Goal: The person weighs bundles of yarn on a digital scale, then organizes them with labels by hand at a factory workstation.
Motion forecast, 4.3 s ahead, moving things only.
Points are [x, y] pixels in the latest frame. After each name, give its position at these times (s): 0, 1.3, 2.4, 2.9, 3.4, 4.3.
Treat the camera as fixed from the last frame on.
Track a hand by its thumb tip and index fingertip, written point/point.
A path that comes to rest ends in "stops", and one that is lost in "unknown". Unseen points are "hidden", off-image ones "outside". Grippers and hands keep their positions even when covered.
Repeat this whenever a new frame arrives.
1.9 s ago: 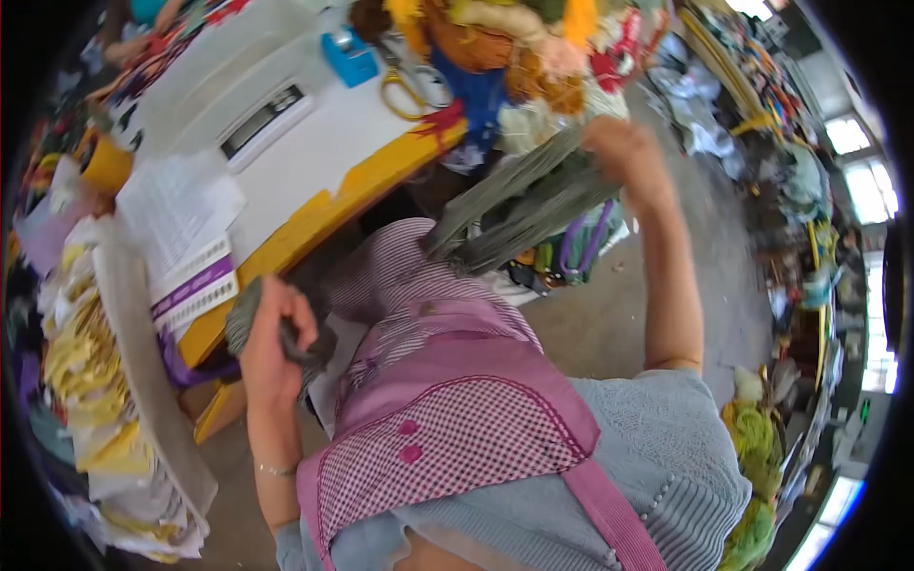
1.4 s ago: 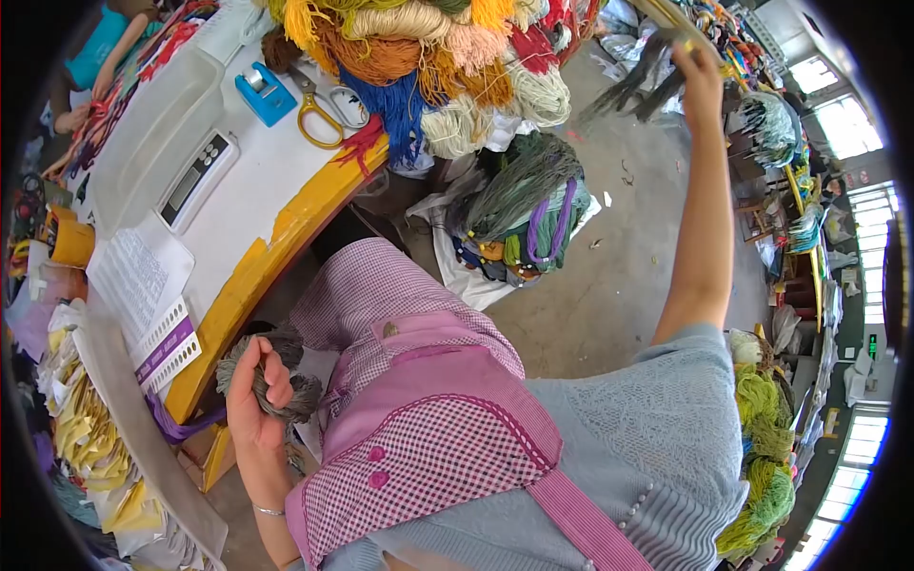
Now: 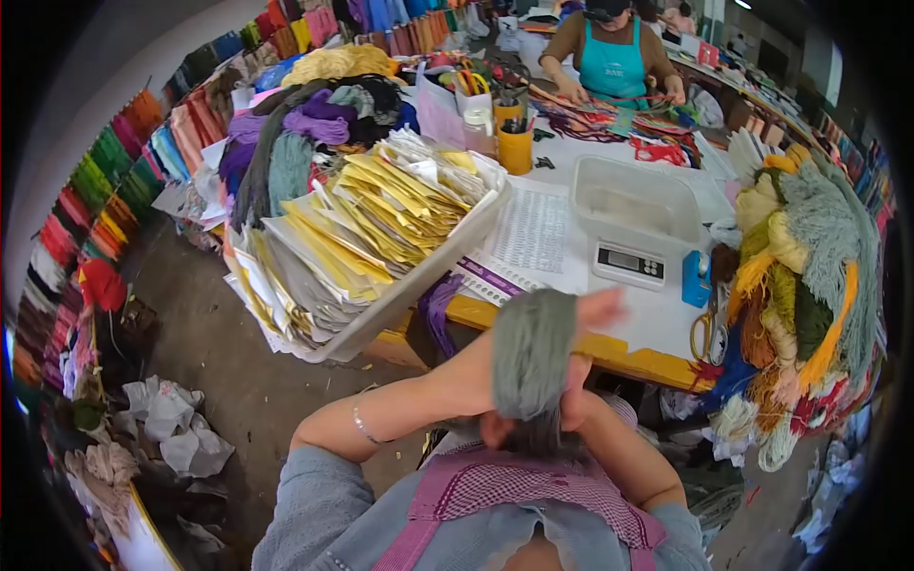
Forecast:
dark grey yarn hank: [533, 357] [102, 220] [272, 143] stops
large pale sage yarn hank: [825, 221] [825, 221] [839, 242] hidden [595, 363] [536, 369]
right hand: [581, 352]/[482, 394] [549, 341]/[550, 349] [834, 163]/[838, 150] unknown

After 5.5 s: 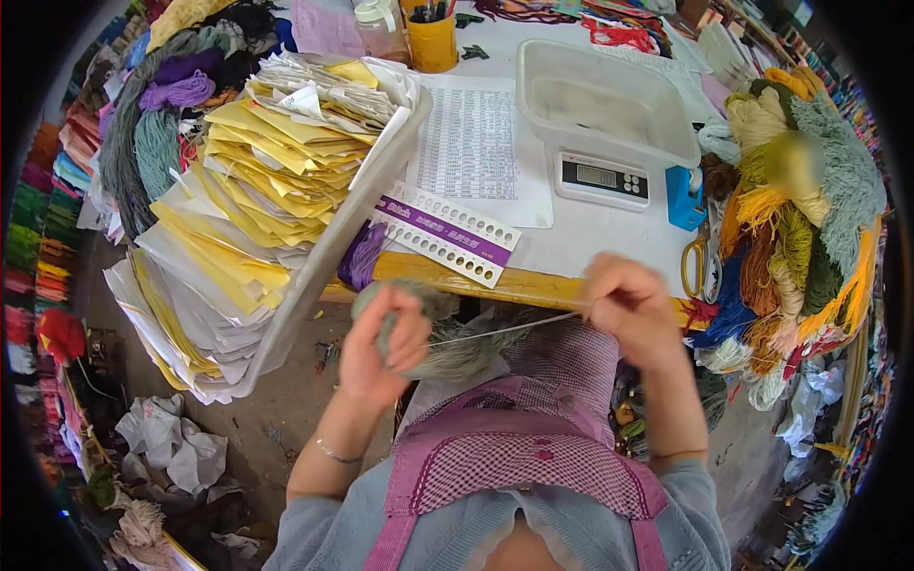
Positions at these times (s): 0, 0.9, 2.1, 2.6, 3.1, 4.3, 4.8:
large pale sage yarn hank: [421, 331] [392, 320] [381, 308] [384, 295] [294, 434] [181, 245] [188, 246]
stack of yellow label sheets: [293, 146] [293, 146] [293, 146] [293, 146] [293, 146] [278, 126] [274, 124]
left hand: [376, 288]/[408, 304] [382, 268]/[398, 255] [391, 257]/[392, 255] [430, 260]/[419, 265] [206, 440]/[214, 432] [227, 204]/[234, 195] [228, 218]/[240, 200]
right hand: [589, 309]/[593, 311] [446, 219]/[443, 211] [420, 250]/[416, 224] [418, 257]/[419, 193] [419, 256]/[415, 206] [278, 225]/[270, 181] [289, 164]/[286, 157]

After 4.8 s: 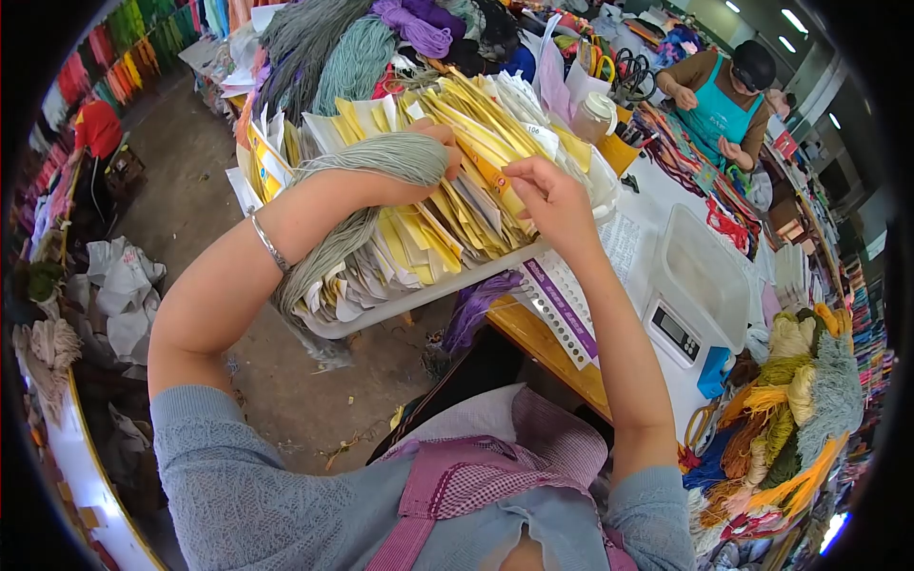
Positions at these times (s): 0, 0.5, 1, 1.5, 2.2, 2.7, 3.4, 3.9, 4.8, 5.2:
large pale sage yarn hank: [368, 166] [374, 162] [377, 166] [376, 168] [395, 159] [410, 166] [421, 164] [422, 160] [416, 157] [430, 157]
stack of yellow label sheets: [486, 131] [490, 129] [494, 133] [516, 127] [517, 125] [514, 131] [513, 129] [515, 127] [523, 125] [534, 132]
left hand: [429, 177]/[449, 173] [440, 166]/[457, 154] [433, 183]/[452, 178] [434, 179]/[458, 170] [479, 170]/[475, 171] [486, 178]/[484, 176] [483, 165]/[475, 167] [489, 157]/[489, 167] [489, 179]/[487, 166] [483, 185]/[478, 184]
right hand: [514, 183]/[510, 175] [516, 195]/[515, 174] [495, 206]/[507, 197] [546, 181]/[555, 181] [542, 185]/[545, 179] [536, 196]/[527, 181] [514, 199]/[523, 186] [497, 214]/[521, 184] [512, 185]/[520, 169] [508, 181]/[511, 165]

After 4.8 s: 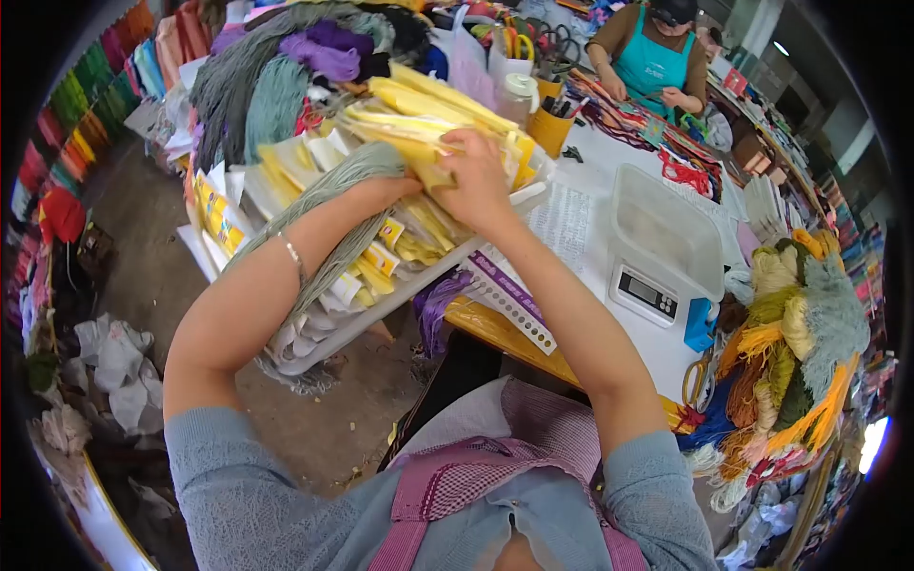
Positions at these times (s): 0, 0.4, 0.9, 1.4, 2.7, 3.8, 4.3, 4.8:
large pale sage yarn hank: [343, 183] [354, 180] [351, 180] [280, 183] [476, 397] [420, 369] [546, 413] [477, 391]
stack of yellow label sheets: [436, 126] [450, 129] [451, 131] [451, 136] [439, 167] stops
small yellow label sticker: hidden hidden hidden hidden [691, 418] [672, 412] [667, 421] [667, 421]
left hand: [417, 187]/[414, 174] [412, 194]/[408, 194] [408, 193]/[401, 194] [329, 106]/[339, 107] [499, 383]/[511, 401] [427, 332]/[455, 343] [561, 488]/[579, 323] [326, 283]/[419, 248]
right hand: [437, 187]/[441, 170] [432, 185]/[431, 168] [442, 186]/[438, 167] [433, 191]/[429, 172] [687, 430]/[690, 426] [673, 419]/[674, 433] [527, 429]/[529, 389] [553, 439]/[551, 428]

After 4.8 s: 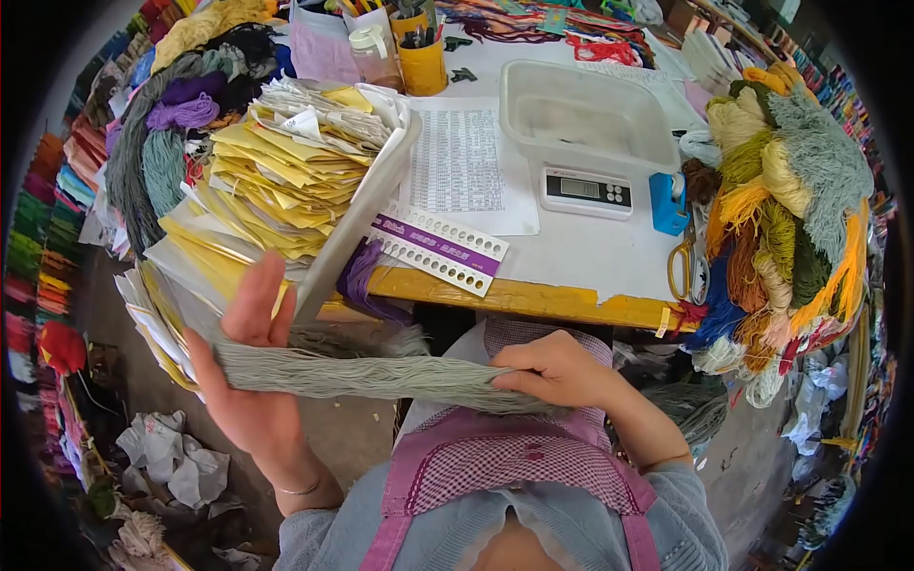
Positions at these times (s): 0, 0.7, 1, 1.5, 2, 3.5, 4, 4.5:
large pale sage yarn hank: [364, 375] [418, 331] [422, 317] [427, 310] [450, 293] [444, 361] hidden hidden
left hand: [184, 333]/[248, 265] [504, 365]/[477, 268] [502, 345]/[472, 264] [490, 332]/[484, 268] [482, 317]/[489, 295] [279, 379]/[285, 401] unknown
right hand: [501, 394]/[499, 381] [468, 387]/[460, 302] [473, 357]/[465, 320] [468, 340]/[468, 316] [496, 316]/[494, 311] [559, 307]/[551, 280] unknown

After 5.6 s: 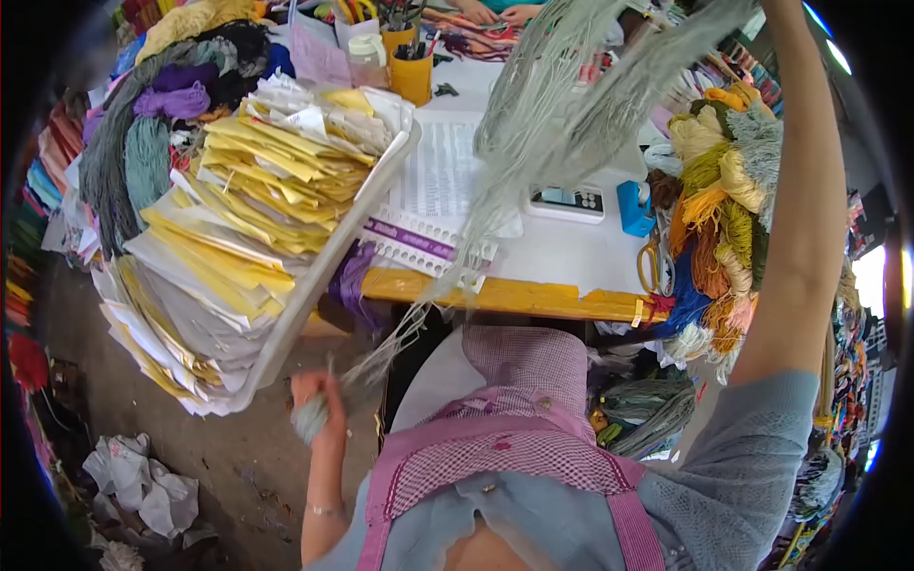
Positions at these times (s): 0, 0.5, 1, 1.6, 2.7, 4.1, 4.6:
large pale sage yarn hank: hidden hidden hidden [580, 148] [576, 151] [690, 78] hidden
small pale sage yarn bunch: hidden hidden hidden [373, 360] [471, 220] [339, 397] hidden

